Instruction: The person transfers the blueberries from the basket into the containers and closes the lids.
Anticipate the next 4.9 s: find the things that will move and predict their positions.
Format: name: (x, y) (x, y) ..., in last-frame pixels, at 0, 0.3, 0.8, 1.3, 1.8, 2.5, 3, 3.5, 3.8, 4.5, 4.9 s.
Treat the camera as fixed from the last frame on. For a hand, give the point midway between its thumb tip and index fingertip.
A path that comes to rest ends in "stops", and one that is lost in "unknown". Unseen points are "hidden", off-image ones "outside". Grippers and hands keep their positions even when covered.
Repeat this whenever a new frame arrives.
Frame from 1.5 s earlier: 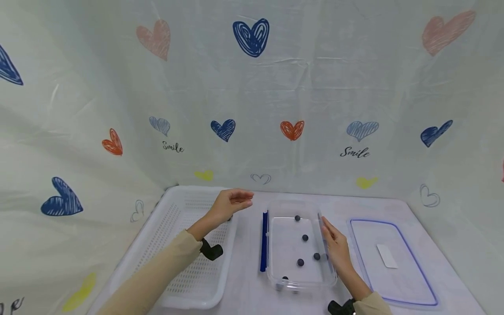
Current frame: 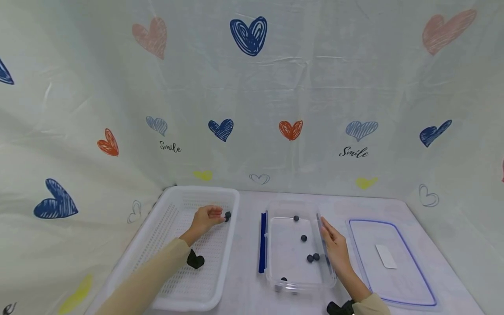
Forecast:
dark blueberry: (226, 220) (226, 220) (225, 218) (225, 218) (223, 219) (218, 215) (217, 212) (214, 210) (213, 209) (217, 208) (220, 205)
left hand: (219, 217) (221, 219) (222, 221) (223, 221) (220, 222) (215, 218) (213, 215) (210, 212) (209, 211) (213, 210) (215, 208)

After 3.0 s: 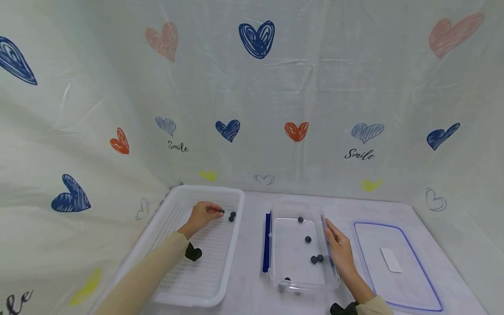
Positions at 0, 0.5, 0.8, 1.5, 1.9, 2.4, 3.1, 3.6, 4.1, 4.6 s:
dark blueberry: (222, 211) (220, 209) (219, 208) (223, 207) (226, 204) (229, 204) (237, 205) (245, 207) (255, 208) (267, 212)
left hand: (219, 214) (216, 211) (215, 210) (218, 209) (221, 207) (224, 206) (232, 207) (241, 209) (251, 210) (264, 214)

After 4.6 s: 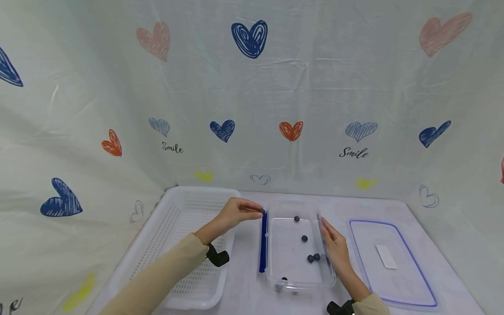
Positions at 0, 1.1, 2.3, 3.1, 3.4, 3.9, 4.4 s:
dark blueberry: (263, 212) (303, 219) stops
left hand: (260, 214) (277, 221) (237, 198) (220, 211) (220, 215) (223, 220) (223, 223)

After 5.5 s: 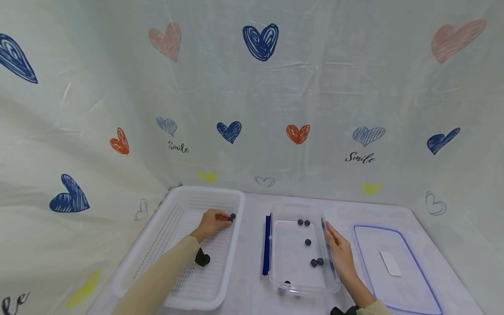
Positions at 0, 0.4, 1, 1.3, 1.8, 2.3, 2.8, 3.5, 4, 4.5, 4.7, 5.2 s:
dark blueberry: (230, 219) (230, 217) (228, 212) (229, 209) (231, 205) (240, 204) (254, 209) (283, 214) (302, 232) stops
left hand: (227, 223) (226, 221) (224, 215) (224, 211) (227, 207) (235, 206) (250, 210) (277, 215) (282, 218) (275, 209) (269, 205) (250, 195)

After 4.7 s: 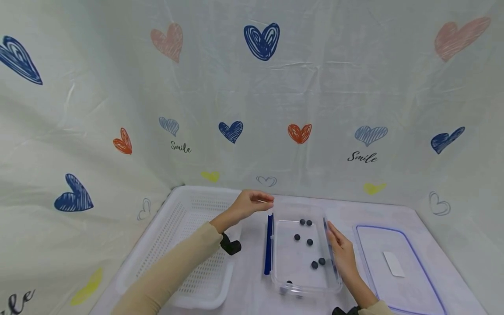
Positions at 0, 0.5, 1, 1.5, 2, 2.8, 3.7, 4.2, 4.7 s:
left hand: (271, 204) (251, 195) (237, 198) (232, 203) (231, 213) (233, 217) (232, 218) (231, 219) (225, 215)

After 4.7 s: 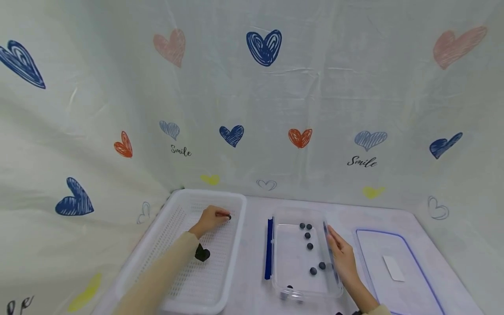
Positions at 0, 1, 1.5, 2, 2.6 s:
dark blueberry: (229, 217) (226, 210) (234, 208) (253, 207) hidden
left hand: (226, 218) (221, 211) (230, 210) (249, 208) unknown

